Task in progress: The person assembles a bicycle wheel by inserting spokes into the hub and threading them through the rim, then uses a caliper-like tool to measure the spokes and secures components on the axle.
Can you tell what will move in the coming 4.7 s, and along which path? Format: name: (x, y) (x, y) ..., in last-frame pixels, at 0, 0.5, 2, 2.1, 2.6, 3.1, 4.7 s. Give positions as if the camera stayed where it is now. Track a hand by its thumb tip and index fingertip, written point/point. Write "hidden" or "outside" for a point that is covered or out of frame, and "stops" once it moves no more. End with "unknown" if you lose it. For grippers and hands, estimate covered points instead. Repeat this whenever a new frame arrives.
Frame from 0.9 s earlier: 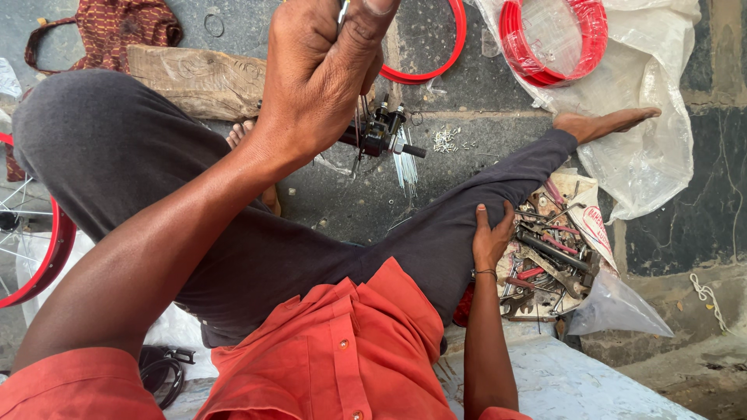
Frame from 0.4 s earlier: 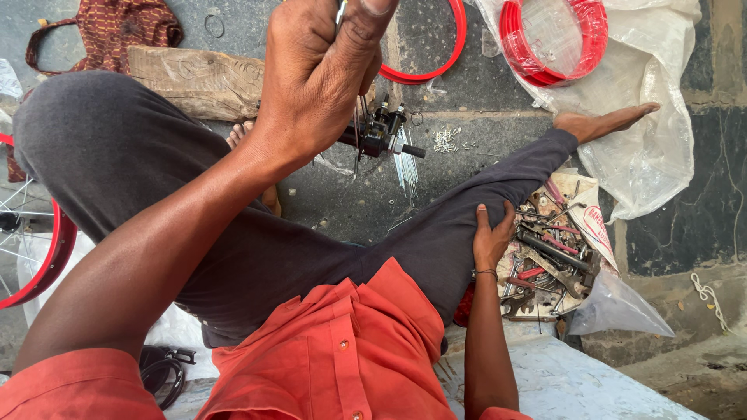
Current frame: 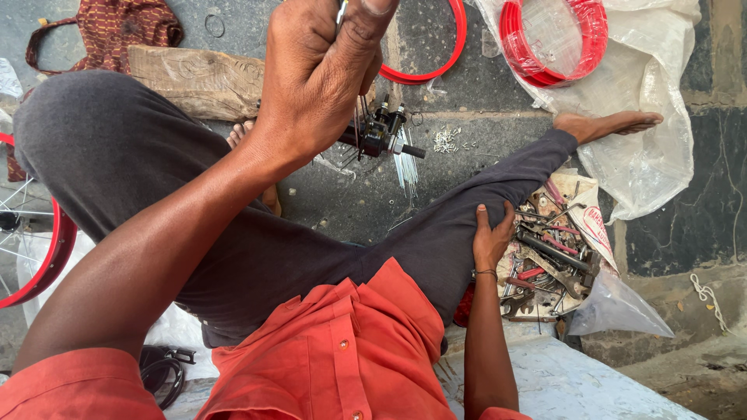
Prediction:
black wheel hub with spokes: (362, 138) (360, 140) (354, 139) (352, 140) (352, 141) (353, 141) (348, 173)
left hand: (365, 15)/(364, 77) (363, 16)/(364, 79) (344, 8)/(346, 75) (349, 15)/(349, 79) (359, 7)/(352, 71) (349, 4)/(336, 68) outside/(371, 69)
right hand: (481, 206)/(508, 202) (480, 207)/(508, 202) (395, 182)/(413, 133) (389, 176)/(410, 127) (365, 173)/(397, 113) (353, 194)/(336, 111) (352, 236)/(348, 228)

